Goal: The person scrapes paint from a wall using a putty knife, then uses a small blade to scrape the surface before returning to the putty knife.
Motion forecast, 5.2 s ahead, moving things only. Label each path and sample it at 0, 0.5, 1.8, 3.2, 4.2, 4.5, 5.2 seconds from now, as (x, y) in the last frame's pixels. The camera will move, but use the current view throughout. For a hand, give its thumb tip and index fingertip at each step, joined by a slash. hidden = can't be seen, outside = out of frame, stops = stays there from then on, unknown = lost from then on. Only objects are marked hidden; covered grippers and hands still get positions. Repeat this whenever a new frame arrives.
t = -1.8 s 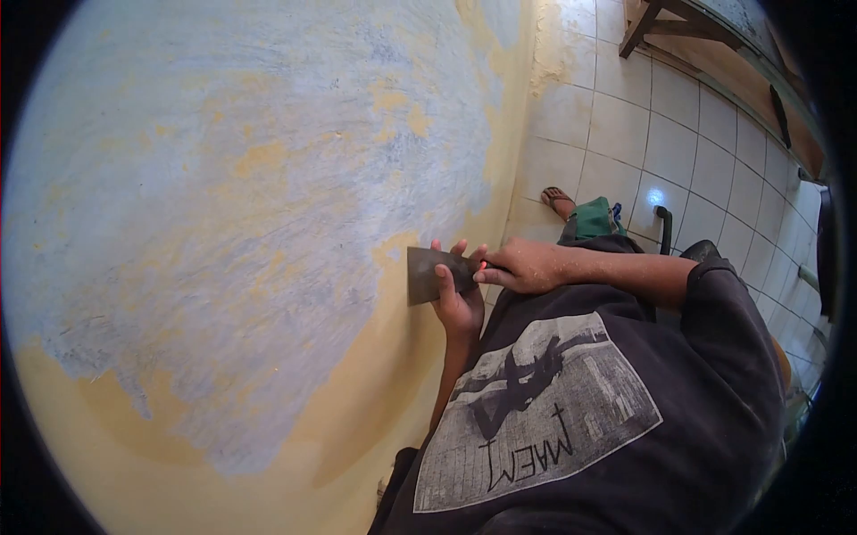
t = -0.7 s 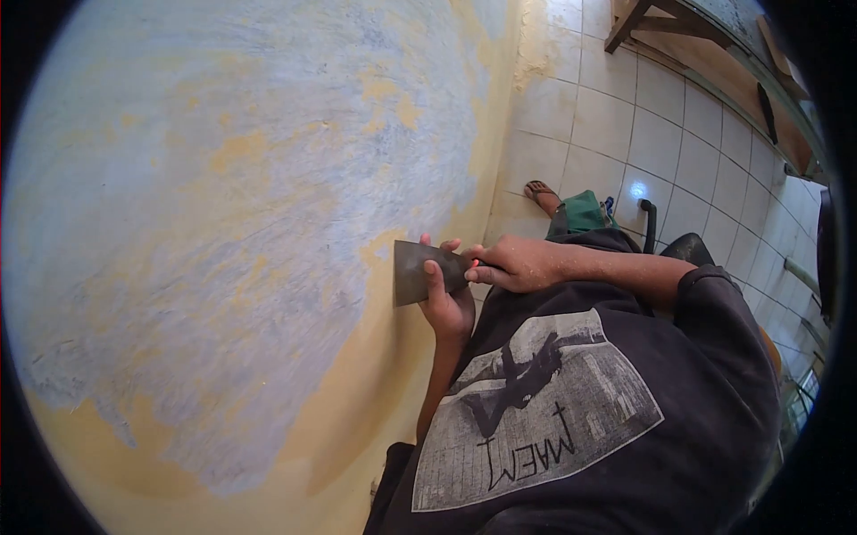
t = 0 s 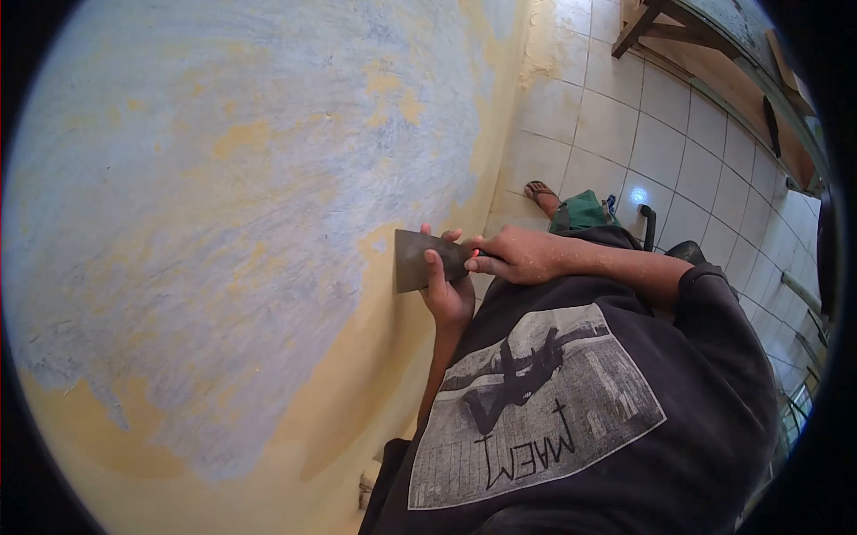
left hand: (423, 255)/(422, 224) (426, 252)/(426, 223) (421, 253)/(418, 223) (415, 250)/(412, 218) (409, 256)/(407, 223) (416, 250)/(414, 217) (412, 250)/(404, 217)

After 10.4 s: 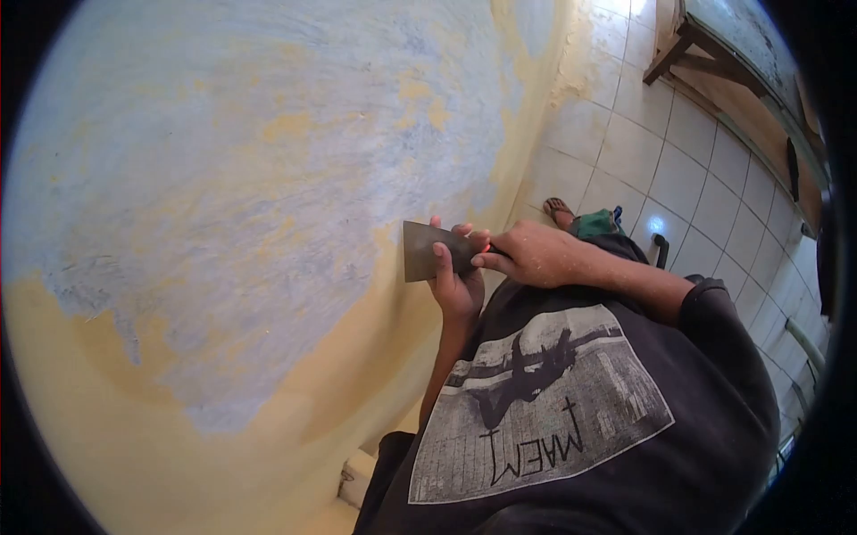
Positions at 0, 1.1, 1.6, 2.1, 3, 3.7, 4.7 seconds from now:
putty knife with black and red handle: (461, 251) (453, 244) (451, 249) (446, 249) (453, 251) (427, 254) (444, 239)
left hand: (422, 252)/(421, 221) (424, 241)/(422, 211) (425, 244)/(423, 214) (410, 250)/(407, 218) (423, 253)/(421, 221) (399, 255)/(398, 222) (406, 234)/(405, 204)
right hand: (472, 264)/(492, 262) (472, 256)/(491, 254) (471, 263)/(490, 258) (466, 261)/(485, 257) (475, 270)/(496, 265) (451, 260)/(475, 255) (458, 247)/(478, 246)

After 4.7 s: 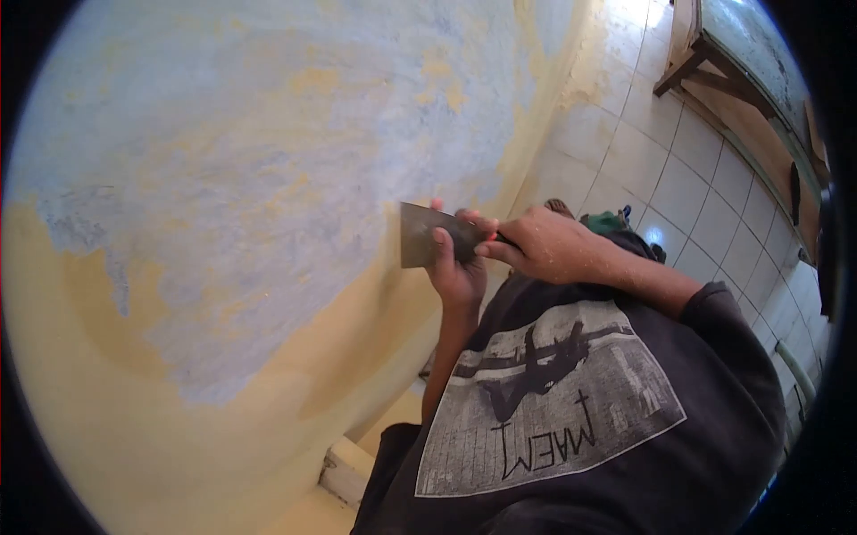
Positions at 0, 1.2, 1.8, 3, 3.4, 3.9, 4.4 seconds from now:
putty knife with black and red handle: (463, 238) (481, 253) (464, 248) (439, 272) (505, 239) (594, 162) (508, 252)
left hand: (424, 229)/(423, 198) (447, 251)/(444, 214) (430, 246)/(425, 210) (405, 272)/(401, 228) (470, 248)/(472, 198) (537, 259)/(509, 200) (549, 255)/(526, 235)
right hand: (480, 249)/(498, 249) (504, 275)/(520, 268) (482, 263)/(503, 259) (472, 286)/(490, 269) (552, 267)/(541, 239) (594, 218)/(594, 185) (507, 244)/(510, 206)

